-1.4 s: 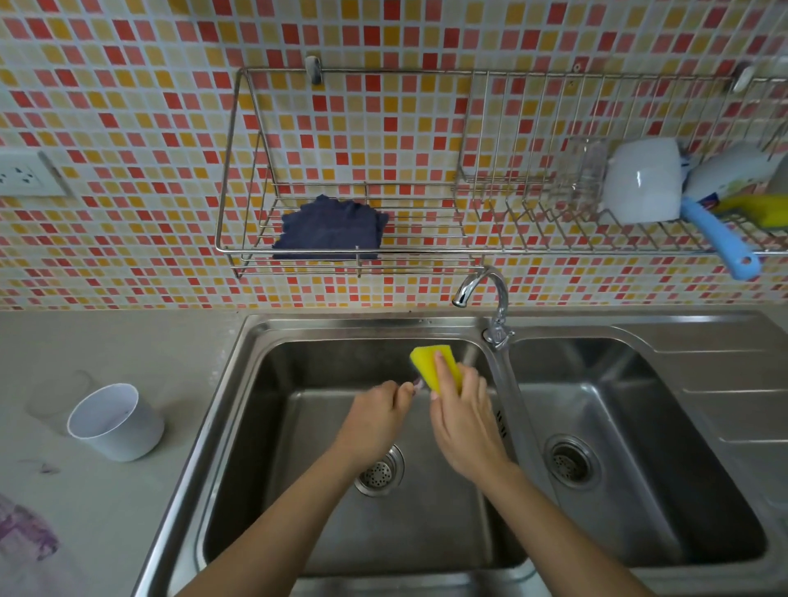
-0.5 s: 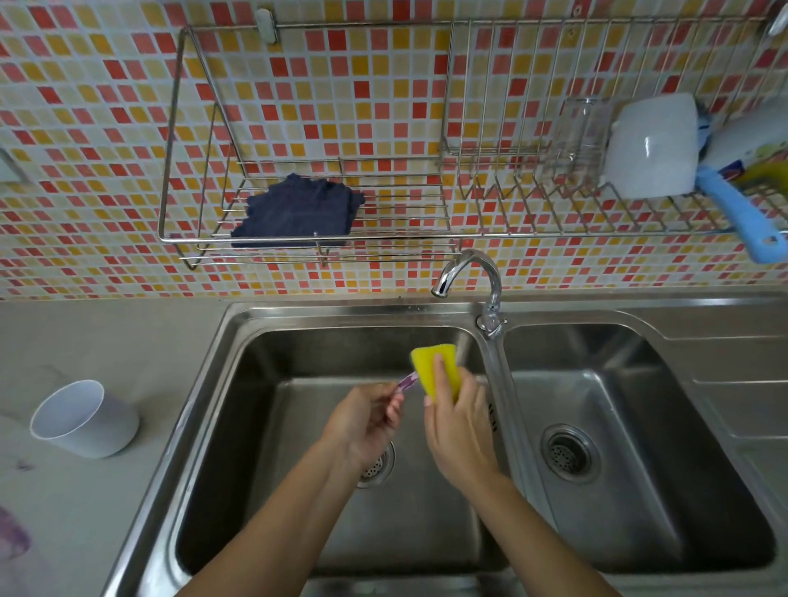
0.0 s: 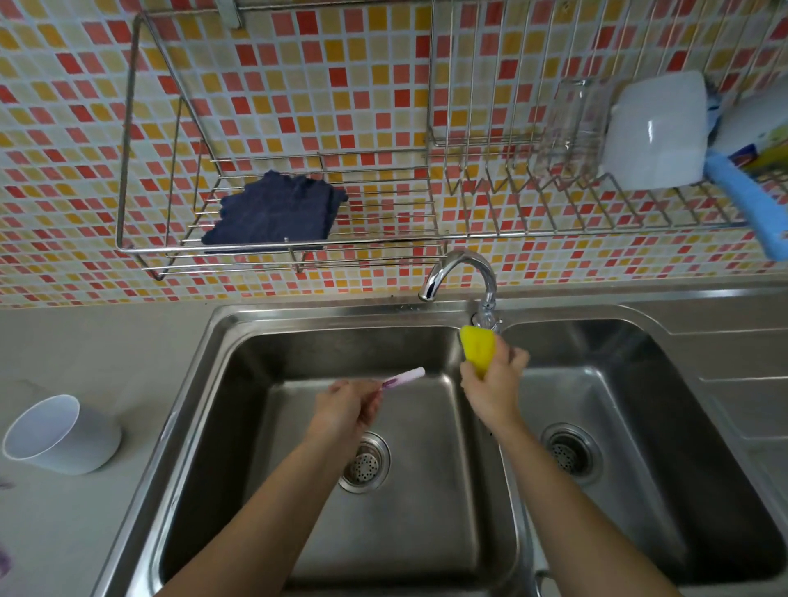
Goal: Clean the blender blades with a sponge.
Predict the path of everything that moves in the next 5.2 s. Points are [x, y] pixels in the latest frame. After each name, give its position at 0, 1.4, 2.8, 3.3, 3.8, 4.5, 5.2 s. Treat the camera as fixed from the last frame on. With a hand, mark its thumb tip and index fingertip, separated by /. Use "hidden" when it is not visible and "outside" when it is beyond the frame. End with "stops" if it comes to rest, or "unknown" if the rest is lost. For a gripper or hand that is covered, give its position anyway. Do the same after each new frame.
yellow sponge with green scouring side: [478, 348] [452, 333] [463, 332] [453, 340] [451, 338] [461, 357] [472, 348]
white blender blade shaft: [400, 379] [427, 349] [430, 340] [430, 336] [422, 341] [412, 356] [396, 360]
left hand: [379, 385]/[377, 385] [414, 350]/[423, 359] [413, 341]/[426, 348] [414, 334]/[421, 341] [414, 344]/[420, 351] [404, 338]/[405, 345] [385, 344]/[387, 350]
right hand: [467, 363]/[492, 332] [444, 353]/[462, 313] [448, 347]/[475, 311] [440, 340]/[462, 315] [437, 355]/[458, 314] [458, 355]/[497, 321] [470, 360]/[495, 307]

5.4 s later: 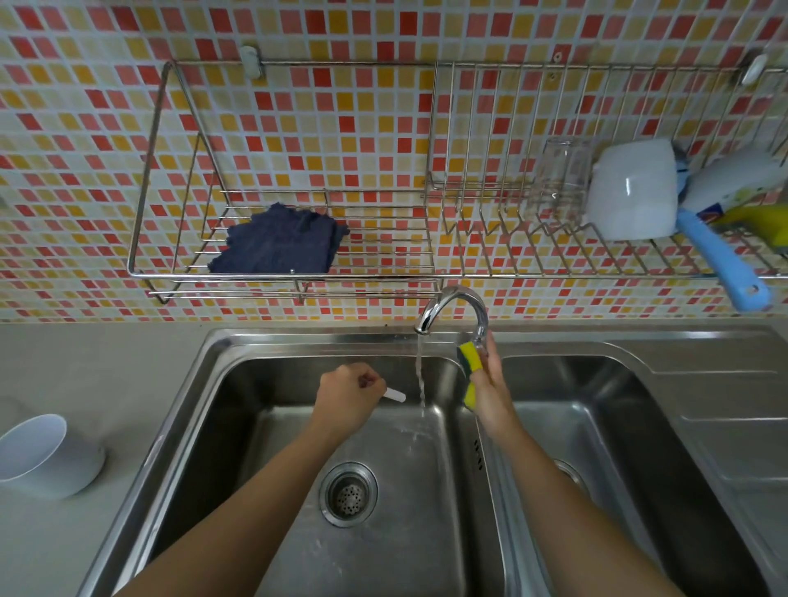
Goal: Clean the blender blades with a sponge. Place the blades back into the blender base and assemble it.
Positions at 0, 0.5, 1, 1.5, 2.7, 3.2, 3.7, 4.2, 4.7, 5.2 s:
yellow sponge with green scouring side: [469, 372] [417, 404] [448, 304] [375, 236] [394, 240] stops
white blender blade shaft: [392, 394] [356, 422] [331, 432] [266, 455] [14, 424] [30, 437] [18, 442] [19, 440] [26, 438] [28, 439]
left hand: [381, 377]/[382, 382] [345, 406]/[345, 414] [333, 409]/[330, 415] [269, 437]/[270, 442] [12, 420]/[31, 409] [20, 436]/[46, 416] [15, 432]/[38, 412] [15, 429]/[38, 408] [18, 436]/[40, 425] [22, 434]/[31, 428]
right hand: [468, 372]/[482, 332] [419, 391]/[416, 408] [428, 298]/[435, 265] [361, 227]/[382, 202] [137, 494]/[155, 459] [36, 505]/[98, 429] [28, 499]/[77, 440] [32, 497]/[81, 435] stops

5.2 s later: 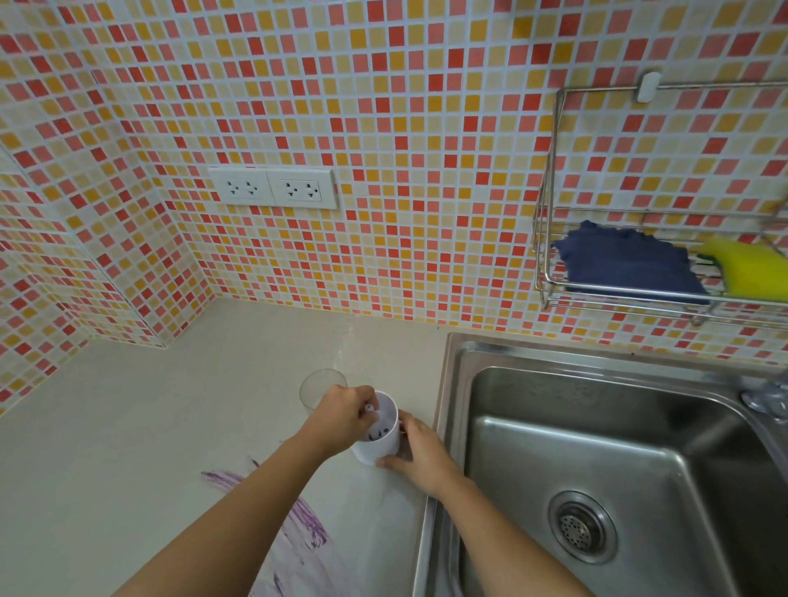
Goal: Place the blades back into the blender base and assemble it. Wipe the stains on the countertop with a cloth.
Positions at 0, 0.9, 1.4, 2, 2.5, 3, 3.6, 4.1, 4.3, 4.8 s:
white blender base: [376, 430] [416, 388] [398, 398] [365, 390] [361, 397] [364, 412] stops
clear blender cup: [321, 390] [349, 402] [366, 412] [365, 428] [369, 435] [370, 445] hidden hidden hidden hidden
dark blue cloth: [628, 263] [628, 263] [628, 263] [628, 263] [628, 263] [628, 263] [628, 263] [642, 262] [642, 264] [653, 214]
left hand: [371, 405]/[369, 401] [361, 429]/[337, 374] [378, 443]/[356, 390] [378, 440]/[357, 398] [382, 442]/[360, 396] [352, 453]/[349, 400] [518, 224]/[542, 194] [617, 238]/[585, 240] [624, 245]/[588, 240] [647, 182]/[641, 174]
right hand: [370, 461]/[386, 415] [412, 421]/[432, 368] [411, 429]/[400, 359] [357, 391]/[363, 343] [355, 385]/[369, 358] [359, 406]/[374, 376] [600, 229]/[587, 206] [737, 265]/[733, 238] [736, 270]/[727, 242] [758, 247]/[762, 207]

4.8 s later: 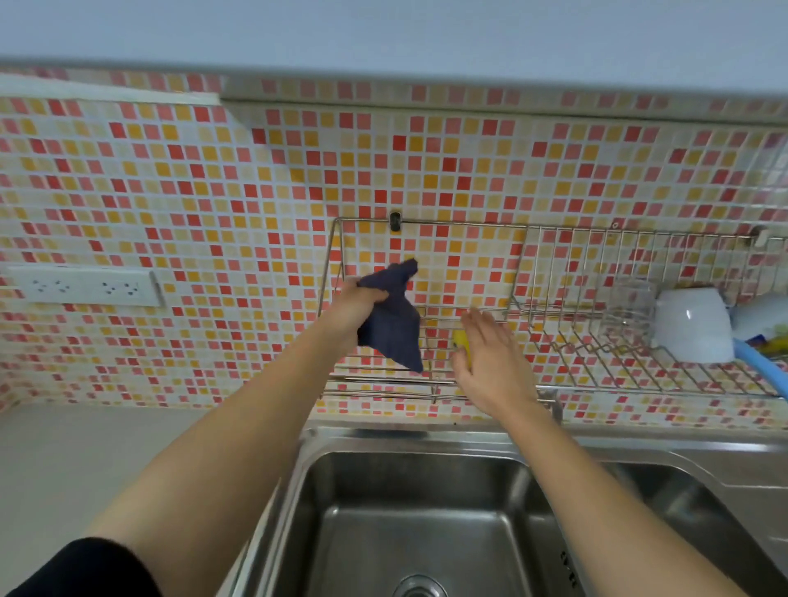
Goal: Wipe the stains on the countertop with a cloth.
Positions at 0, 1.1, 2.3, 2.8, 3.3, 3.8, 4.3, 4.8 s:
white blender base: [147, 526] [147, 526] [147, 526] [147, 526] [147, 526] [151, 521] [183, 459] [198, 446]
dark blue cloth: [392, 316] outside outside outside outside outside outside [163, 489]
left hand: [385, 292]/[388, 284] outside outside outside outside outside outside [184, 492]/[203, 470]
right hand: [456, 341]/[464, 310] outside/[215, 585] outside/[217, 584] outside/[219, 581] outside/[218, 578] [138, 571]/[194, 502] [166, 502]/[217, 444] [175, 489]/[225, 438]

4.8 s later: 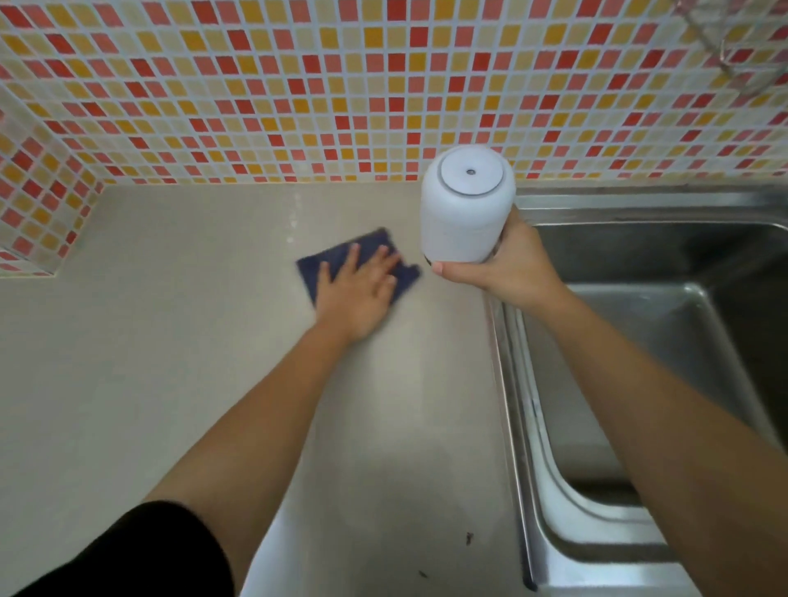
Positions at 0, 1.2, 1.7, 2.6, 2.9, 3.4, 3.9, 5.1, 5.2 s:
white blender base: [467, 207] [396, 262] stops
dark blue cloth: [355, 272] [255, 324] [103, 421] [325, 416] outside outside outside [430, 413] [468, 436]
left hand: [389, 274]/[395, 251] [294, 327]/[293, 296] [167, 410]/[162, 376] [357, 421]/[355, 380] outside outside outside [460, 429]/[457, 390] [495, 458]/[490, 409]
right hand: [433, 267]/[463, 201] [378, 312]/[406, 249] [437, 381]/[475, 318] [517, 489]/[509, 428] [529, 484]/[513, 434] [532, 518]/[517, 454] [545, 577]/[540, 501] [554, 570]/[547, 504] [591, 542]/[574, 496]

